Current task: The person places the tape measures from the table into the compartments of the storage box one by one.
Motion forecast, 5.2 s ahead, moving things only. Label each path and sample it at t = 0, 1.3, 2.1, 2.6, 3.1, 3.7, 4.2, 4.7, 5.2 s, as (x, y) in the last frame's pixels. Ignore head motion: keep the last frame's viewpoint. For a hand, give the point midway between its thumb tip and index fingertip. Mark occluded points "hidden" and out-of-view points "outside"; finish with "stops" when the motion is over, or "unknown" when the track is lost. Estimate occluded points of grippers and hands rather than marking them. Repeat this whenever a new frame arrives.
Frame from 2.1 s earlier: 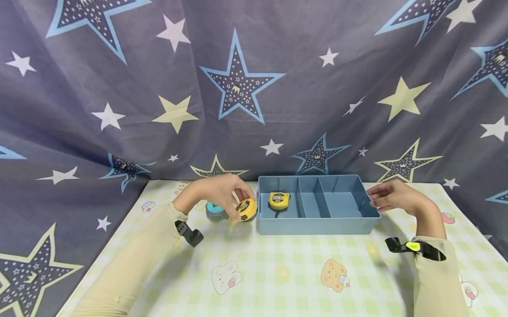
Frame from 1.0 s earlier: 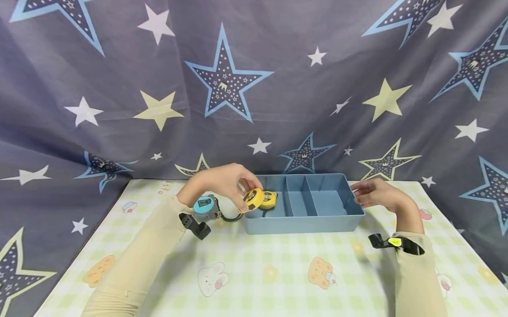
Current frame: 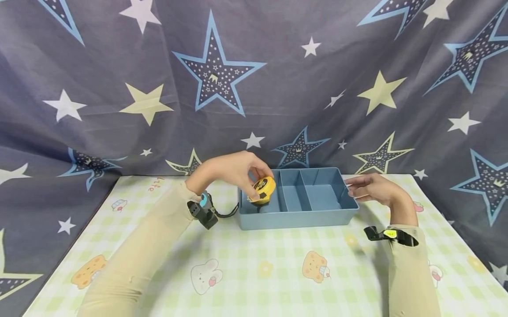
round yellow and black tape measure: (264, 188) (287, 184) (300, 178) (306, 181) (305, 180) (308, 177) (305, 179) (302, 184) (300, 186)
left hand: (259, 189) (279, 187) (293, 181) (298, 184) (296, 184) (300, 180) (295, 182) (293, 186) (291, 189)

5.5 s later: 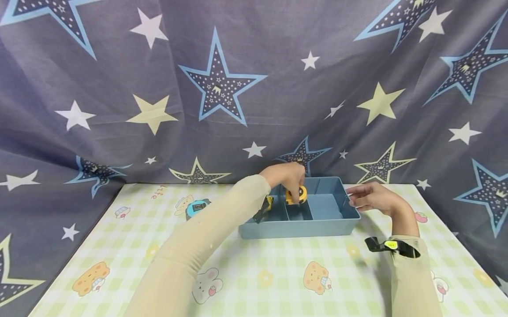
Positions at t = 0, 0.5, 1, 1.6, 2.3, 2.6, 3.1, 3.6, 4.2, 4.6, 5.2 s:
round yellow and black tape measure: (298, 195) (298, 196) (298, 195) (296, 197) (295, 200) (294, 201) (295, 202) stops

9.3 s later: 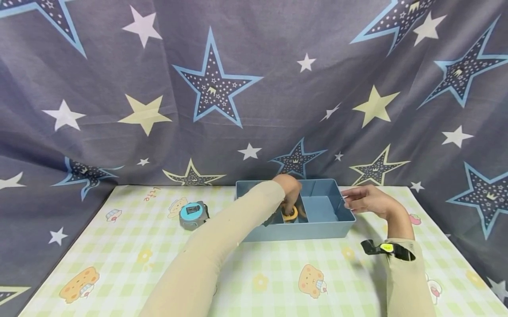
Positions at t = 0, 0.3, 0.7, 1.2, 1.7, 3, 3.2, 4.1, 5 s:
left hand: (281, 207) (282, 206) (283, 206) (286, 203) (286, 201) (227, 180) (215, 180) (195, 197) (196, 210)

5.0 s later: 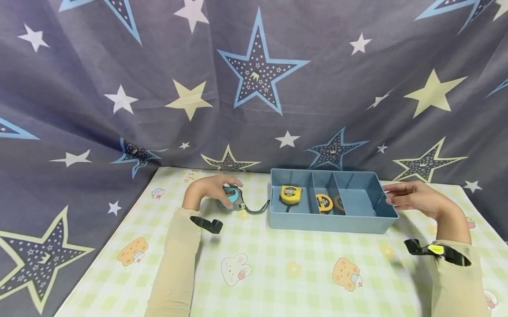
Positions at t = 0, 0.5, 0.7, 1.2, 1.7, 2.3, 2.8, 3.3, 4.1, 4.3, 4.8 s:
blue and gray tape measure: (232, 196) (233, 196) (232, 197) (232, 197) (232, 197) (232, 197) (231, 194) (229, 188) (226, 177) stops
left hand: (231, 195) (232, 198) (231, 199) (230, 201) (229, 203) (229, 202) (227, 199) (226, 194) (226, 182) stops

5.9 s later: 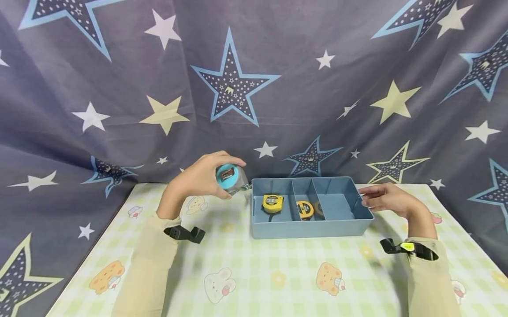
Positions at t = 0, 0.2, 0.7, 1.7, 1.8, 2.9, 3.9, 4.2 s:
blue and gray tape measure: (230, 178) (237, 173) (261, 165) (297, 161) (301, 161) (321, 157) (345, 160) (351, 163)
left hand: (232, 181) (238, 177) (257, 171) (292, 167) (296, 167) (317, 164) (343, 167) (347, 169)

